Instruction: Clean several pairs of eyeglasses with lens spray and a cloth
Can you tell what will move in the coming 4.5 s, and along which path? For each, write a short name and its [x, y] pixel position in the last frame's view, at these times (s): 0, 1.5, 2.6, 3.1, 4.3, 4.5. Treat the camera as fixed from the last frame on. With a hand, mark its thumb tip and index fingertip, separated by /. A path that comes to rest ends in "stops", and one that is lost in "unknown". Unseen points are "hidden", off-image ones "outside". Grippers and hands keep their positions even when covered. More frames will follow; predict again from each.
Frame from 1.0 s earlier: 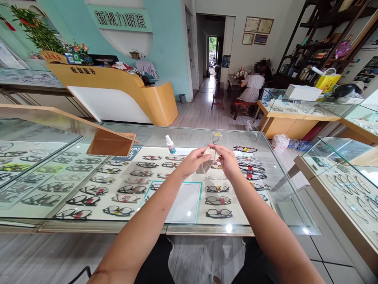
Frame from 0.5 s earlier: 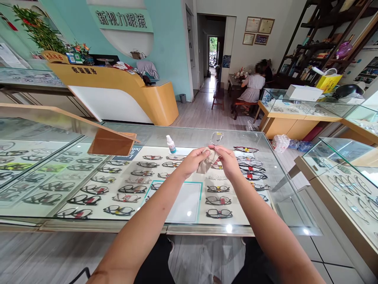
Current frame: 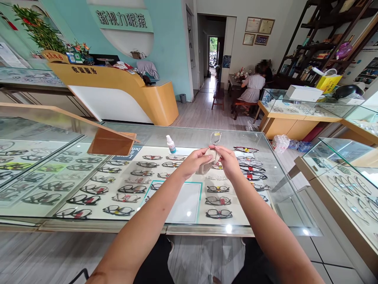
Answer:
clear-framed eyeglasses: [214, 146] [213, 147] [220, 145] [215, 149] [209, 129] [214, 95]
beige cleaning cloth: [207, 161] [206, 162] [197, 162] stops
left hand: [216, 156]/[217, 155] [211, 149]/[215, 151] [193, 140]/[193, 147] [216, 158]/[210, 140] [204, 135]/[189, 121] [208, 106]/[182, 86]
right hand: [215, 148]/[209, 148] [213, 149]/[208, 150] [224, 144]/[218, 147] [220, 150]/[216, 157] [219, 140]/[239, 117] [227, 113]/[250, 81]

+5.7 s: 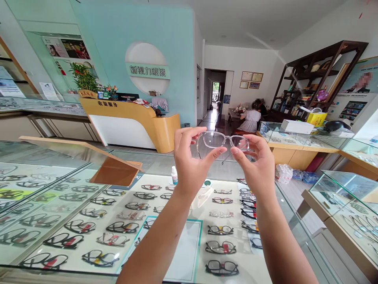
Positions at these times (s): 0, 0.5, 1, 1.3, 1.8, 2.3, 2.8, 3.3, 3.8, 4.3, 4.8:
right hand: [232, 149]/[242, 138] [236, 147]/[250, 135] [237, 148]/[251, 133] [238, 147]/[253, 134] [239, 148]/[253, 134] [237, 148]/[248, 135] [238, 148]/[248, 135] [241, 148]/[253, 133] [241, 147]/[252, 133] [239, 147]/[251, 133] [242, 147]/[253, 130]

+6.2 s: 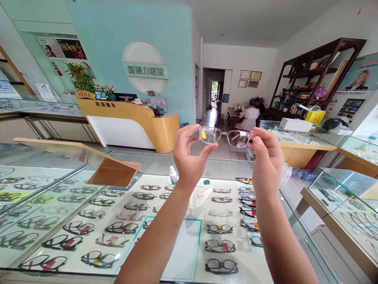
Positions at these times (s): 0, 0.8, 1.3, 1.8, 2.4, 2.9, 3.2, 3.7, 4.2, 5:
clear-framed eyeglasses: [224, 136] [228, 140] [226, 147] [226, 150] [228, 144] [221, 141] [226, 151] [236, 170] [251, 183] [251, 187]
dark red-framed eyeglasses: [244, 181] [244, 181] [244, 181] [244, 181] [244, 181] [244, 181] [244, 181] [244, 181] [244, 181] [304, 179]
left hand: [218, 144]/[200, 127] [222, 147]/[206, 129] [225, 156]/[218, 134] [228, 159]/[220, 137] [219, 146]/[209, 138] [224, 146]/[222, 149] [224, 154]/[222, 156] [235, 171]/[234, 173] [251, 180]/[250, 183] [251, 182]/[251, 183]
right hand: [255, 139]/[252, 131] [257, 136]/[251, 135] [240, 148]/[238, 148] [235, 153]/[232, 155] [234, 146]/[232, 148] [224, 152]/[218, 146] [257, 155]/[263, 169] [285, 168]/[286, 182] [288, 170]/[286, 182] [288, 168]/[285, 181]

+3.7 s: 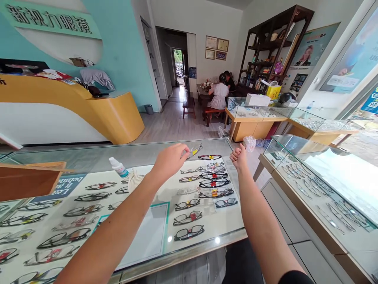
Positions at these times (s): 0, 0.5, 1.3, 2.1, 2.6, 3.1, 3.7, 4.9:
clear-framed eyeglasses: [194, 151] [213, 161] [213, 164] stops
dark red-framed eyeglasses: [210, 157] [210, 157] [212, 157] [205, 146] [173, 152] [178, 163] [175, 165] [168, 160]
left hand: [187, 152]/[188, 155] [210, 158]/[210, 161] [211, 160]/[211, 160] [206, 146]/[204, 148] [159, 157]/[162, 160] [163, 168]/[165, 169] [164, 170]/[167, 167] [158, 166]/[160, 164]
right hand: [240, 142]/[241, 154] [243, 143]/[241, 154] [242, 141]/[240, 153] [241, 140]/[239, 154] [182, 153]/[189, 163] [168, 169]/[171, 171] [169, 169]/[170, 171] [163, 178]/[158, 170]

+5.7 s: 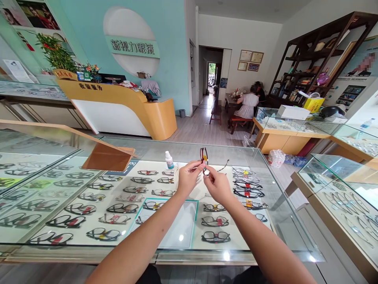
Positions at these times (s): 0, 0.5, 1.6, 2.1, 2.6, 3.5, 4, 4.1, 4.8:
small white lens spray bottle: [169, 160] [169, 160] [169, 160] [169, 160] [176, 164] [193, 173] [197, 173] [200, 173] [168, 158]
dark red-framed eyeglasses: [205, 160] [210, 166] [216, 163] [218, 162] [218, 160] [207, 171] [210, 169] [212, 166] [214, 166]
left hand: [205, 165]/[205, 163] [209, 167]/[209, 167] [208, 169]/[213, 166] [177, 159]/[161, 152] unknown
right hand: [205, 178]/[201, 168] [222, 165]/[225, 153] [210, 168]/[208, 167] [212, 167]/[209, 170] [213, 167]/[210, 171] [206, 172]/[199, 179] [209, 169]/[202, 175] [212, 166]/[205, 172] [214, 166]/[207, 171]

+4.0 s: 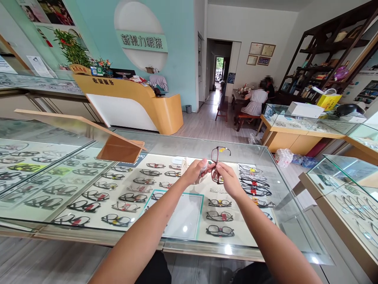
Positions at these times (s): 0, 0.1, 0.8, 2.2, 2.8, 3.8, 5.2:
beige cleaning cloth: [185, 167] [185, 167] [185, 167] [206, 175] [198, 165] [199, 158] [206, 160]
small white lens spray bottle: [204, 168] [207, 168] [175, 152] [171, 154] stops
dark red-framed eyeglasses: [217, 164] [220, 162] [221, 161] [225, 158] [224, 159] [217, 163] [212, 167]
left hand: [207, 159]/[206, 173] [210, 162]/[206, 175] [180, 153]/[177, 151] [207, 178]/[207, 175] [203, 156]/[199, 156] [197, 150]/[191, 156] [208, 154]/[204, 156]
right hand: [216, 164]/[208, 170] [219, 162]/[211, 167] [221, 162]/[214, 166] [226, 158]/[218, 162] [225, 158]/[217, 162] [217, 163]/[210, 169] [212, 168]/[206, 174]

